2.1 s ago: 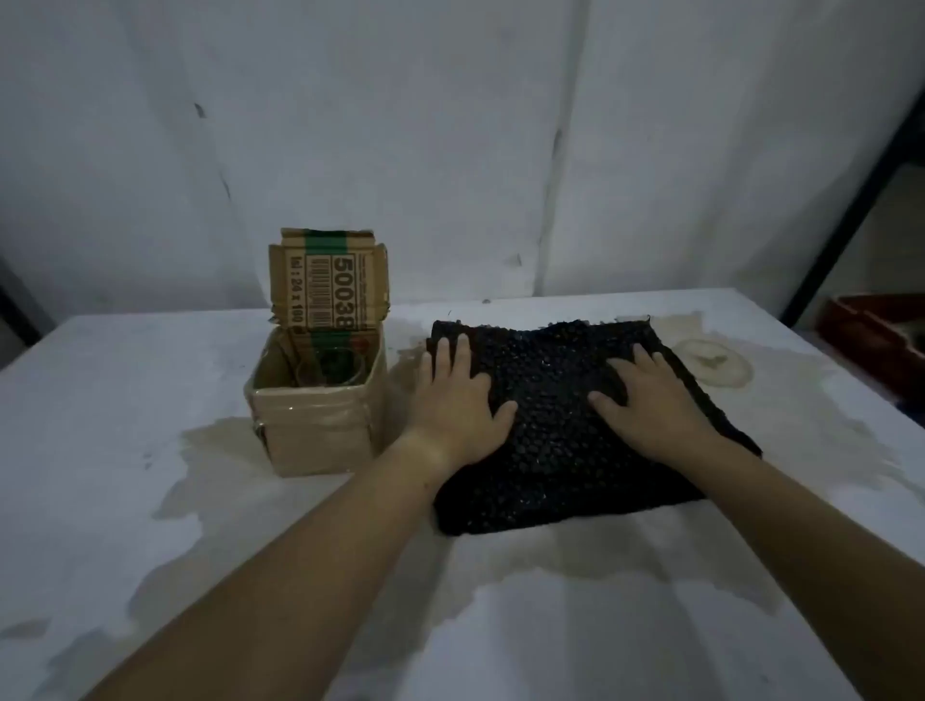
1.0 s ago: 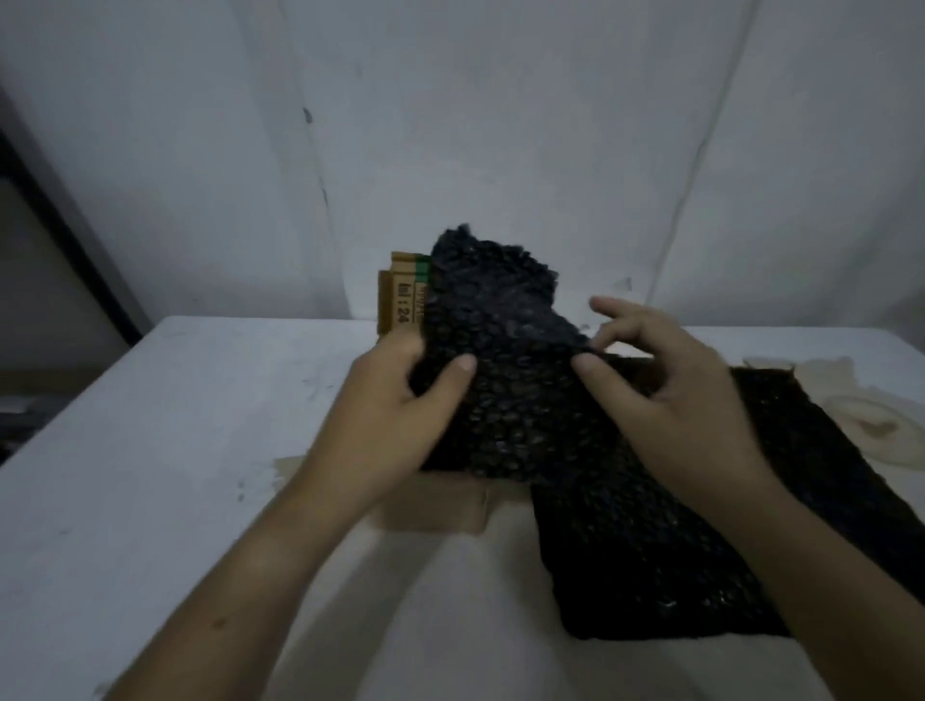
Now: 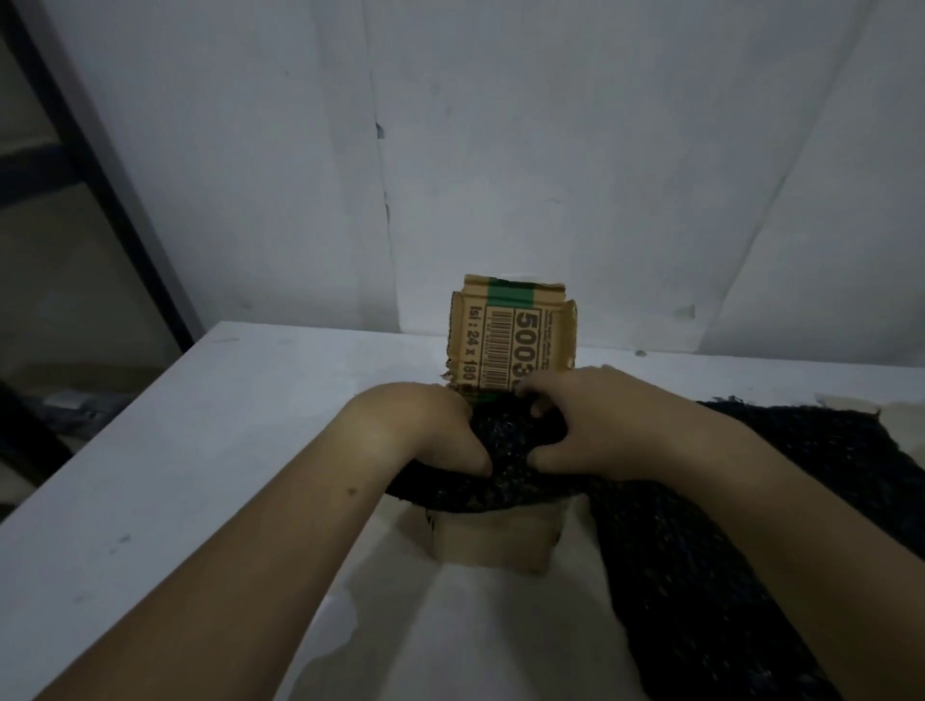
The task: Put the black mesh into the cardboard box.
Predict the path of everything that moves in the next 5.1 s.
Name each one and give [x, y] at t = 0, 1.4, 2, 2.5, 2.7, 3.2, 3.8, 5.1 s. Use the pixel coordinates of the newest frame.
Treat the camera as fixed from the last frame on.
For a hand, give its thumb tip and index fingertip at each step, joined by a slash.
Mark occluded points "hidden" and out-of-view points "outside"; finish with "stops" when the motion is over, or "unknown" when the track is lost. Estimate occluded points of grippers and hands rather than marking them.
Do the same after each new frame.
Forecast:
left hand: [488, 467]/[469, 440] [452, 484]/[477, 486] [477, 481]/[498, 419] [492, 478]/[495, 420] [450, 457]/[493, 405] [471, 466]/[495, 395] [468, 461]/[469, 440] [732, 605]/[716, 525]
right hand: [520, 457]/[510, 393] [529, 544]/[522, 496] [532, 470]/[524, 413] [529, 471]/[513, 409] [537, 468]/[513, 406] [546, 457]/[536, 409] [535, 490]/[520, 425] [750, 604]/[754, 509]

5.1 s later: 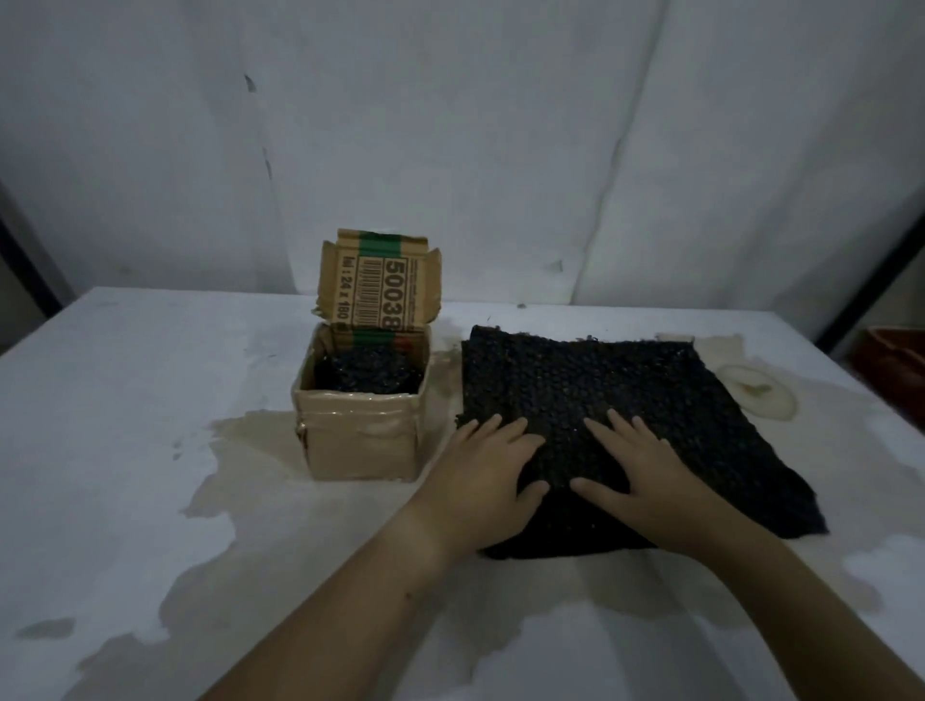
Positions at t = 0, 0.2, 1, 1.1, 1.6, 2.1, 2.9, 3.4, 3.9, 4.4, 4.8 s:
black mesh sheet: [564, 412] [564, 412] [432, 218] [369, 247] [383, 320] [387, 330] [383, 350] [382, 369] [381, 373] [374, 363] [363, 372]
left hand: [551, 476]/[547, 423] [549, 482]/[552, 445] [336, 214]/[361, 215] [252, 256]/[268, 264] [322, 375]/[347, 323] [333, 378]/[353, 350] [336, 359]/[361, 328] [348, 379]/[347, 376] [352, 383]/[362, 353] [317, 359]/[327, 349] [298, 390]/[321, 375]
right hand: [569, 478]/[584, 412] [589, 488]/[580, 434] [488, 363]/[464, 304] [448, 362]/[416, 304] [376, 359]/[377, 348] [378, 371]/[386, 313] [376, 349]/[379, 304] [401, 369]/[383, 337] [384, 371]/[381, 344] [401, 362]/[416, 338] [402, 418]/[403, 415]

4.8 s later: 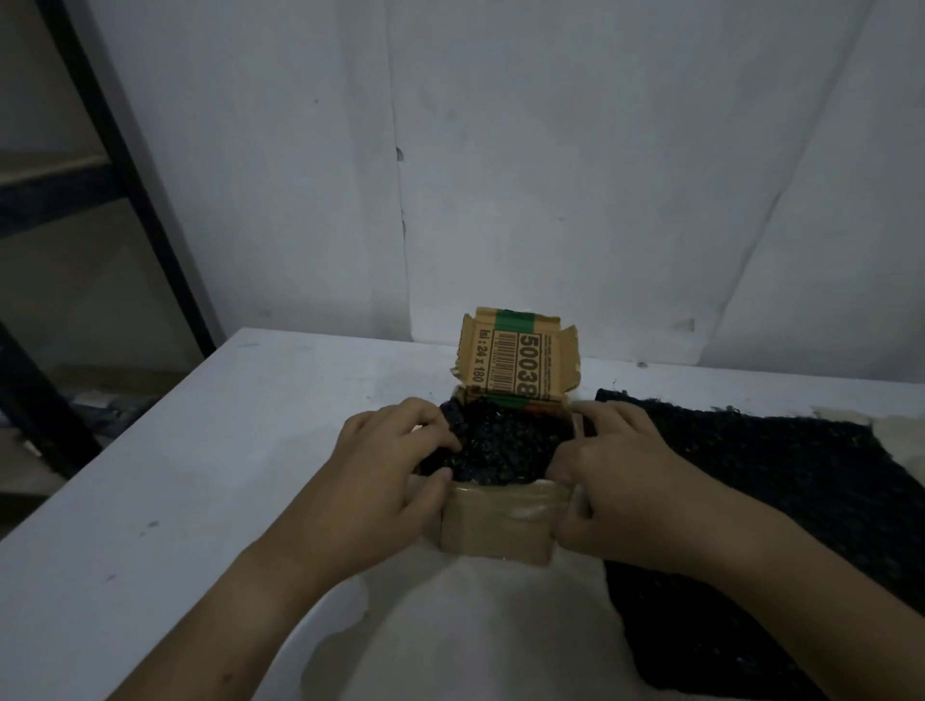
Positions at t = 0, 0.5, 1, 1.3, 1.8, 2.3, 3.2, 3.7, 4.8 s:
left hand: [450, 466]/[467, 447] [459, 455]/[476, 451] [482, 443]/[468, 464] [463, 440]/[472, 397] [476, 450]/[482, 410] [486, 467]/[475, 435] [474, 462]/[482, 421] [492, 472]/[470, 438] [701, 559]/[712, 488]
right hand: [554, 506]/[547, 497] [529, 517]/[549, 499] [527, 510]/[563, 491] [499, 449]/[516, 403] [500, 477]/[496, 404] [496, 482]/[498, 406] [536, 480]/[531, 413] [524, 470]/[535, 431] [716, 558]/[708, 455]

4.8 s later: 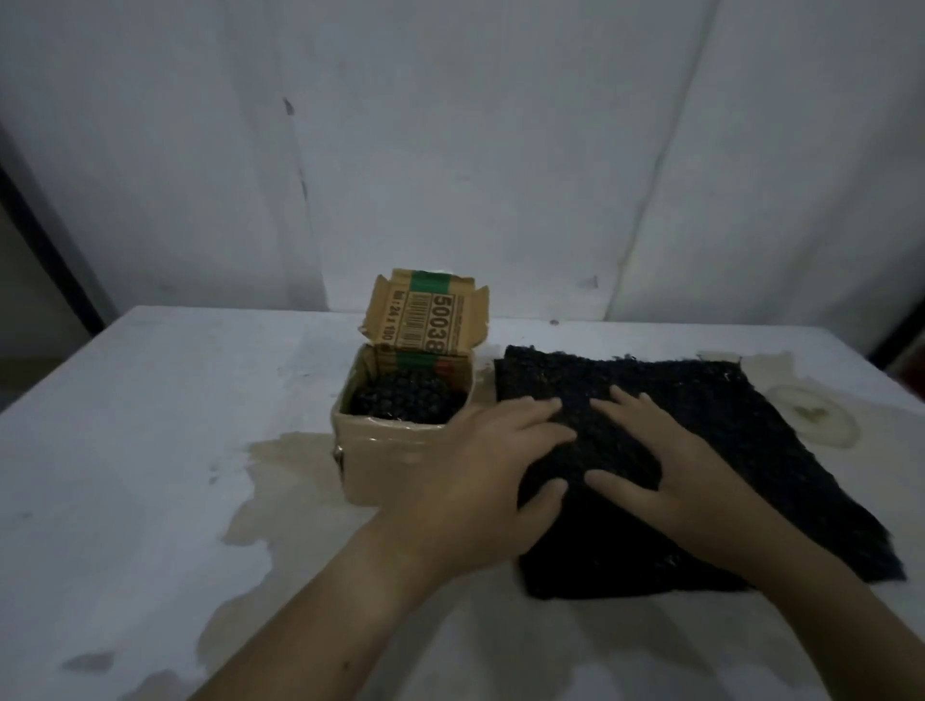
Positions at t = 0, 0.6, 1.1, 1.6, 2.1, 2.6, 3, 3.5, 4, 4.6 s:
black mesh sheet: [701, 441] [701, 441] [667, 438] [676, 464] [683, 465] [557, 335] [399, 321] [412, 370] [409, 368] [414, 378]
left hand: [568, 479]/[581, 417] [587, 492]/[595, 486] [604, 417]/[553, 354] [557, 523]/[574, 467] [556, 472]/[574, 430] [486, 241]/[504, 174] [183, 360]/[240, 324] [368, 388]/[380, 369] [390, 401]/[407, 359] [384, 396]/[402, 361]
right hand: [585, 479]/[584, 390] [642, 551]/[630, 474] [703, 484]/[711, 523] [649, 570]/[635, 501] [615, 586]/[619, 518] [626, 455]/[598, 406] [452, 455]/[432, 406] [424, 372]/[434, 348] [419, 404]/[427, 380] [449, 382]/[441, 363]

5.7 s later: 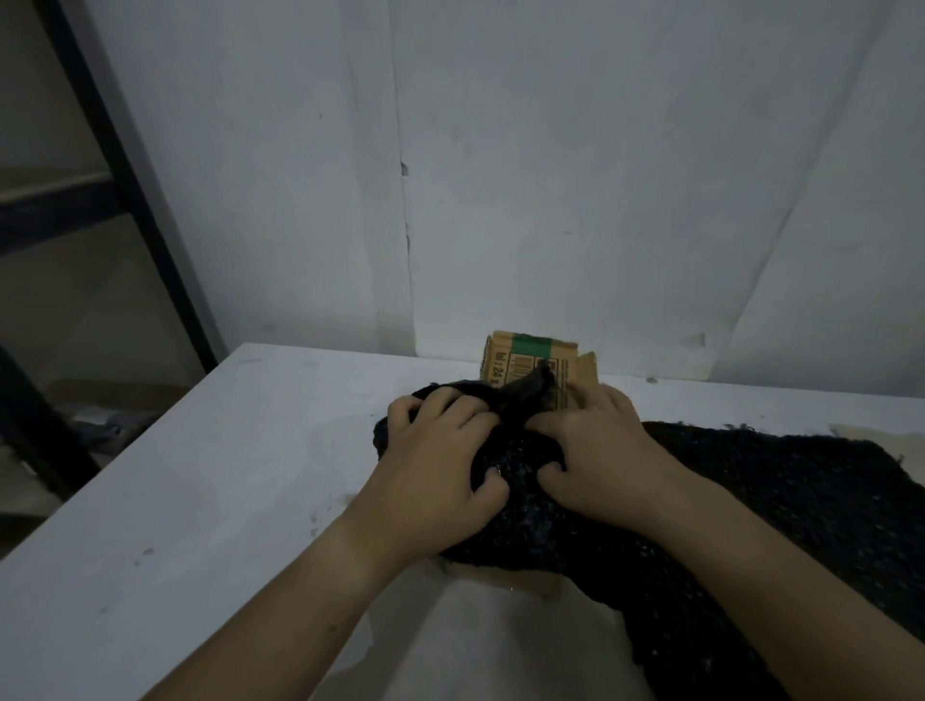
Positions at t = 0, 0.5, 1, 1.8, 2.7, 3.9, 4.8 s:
black mesh sheet: [517, 477] [513, 471] [504, 479] [537, 488] [529, 477] [519, 470] [501, 461]
left hand: [501, 466]/[505, 433] [494, 464]/[481, 385] [495, 465]/[469, 387] [499, 474]/[493, 426] [518, 481]/[502, 449] [470, 477]/[475, 481] [477, 473]/[478, 388]
right hand: [541, 459]/[512, 423] [553, 428]/[532, 392] [520, 447]/[480, 429] [582, 441]/[555, 402] [535, 488]/[569, 490] [562, 546]/[544, 497] [523, 543]/[497, 483]

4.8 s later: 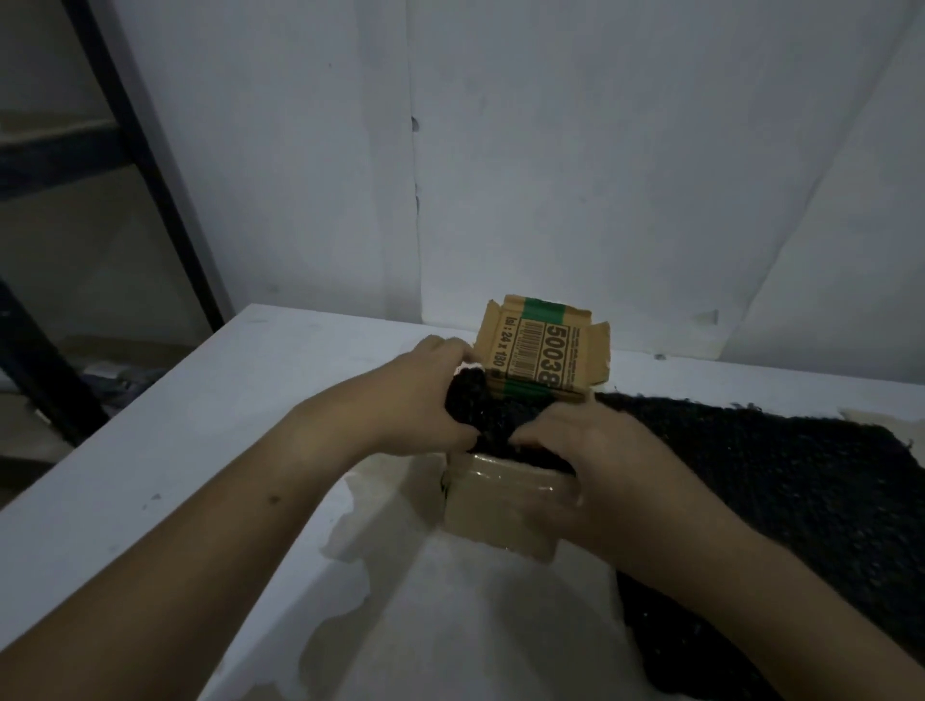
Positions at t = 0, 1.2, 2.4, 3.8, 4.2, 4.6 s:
black mesh sheet: [503, 422] [507, 428] [520, 432] [522, 436] [520, 436] [575, 441]
left hand: [479, 433]/[484, 351] [450, 397]/[486, 408] [477, 435]/[486, 411] [504, 467]/[498, 422] [507, 467]/[493, 437] [610, 419]/[620, 350]
right hand: [522, 502]/[499, 443] [508, 456]/[538, 406] [526, 462]/[521, 396] [534, 455]/[518, 396] [536, 475]/[513, 401] [657, 477]/[647, 353]

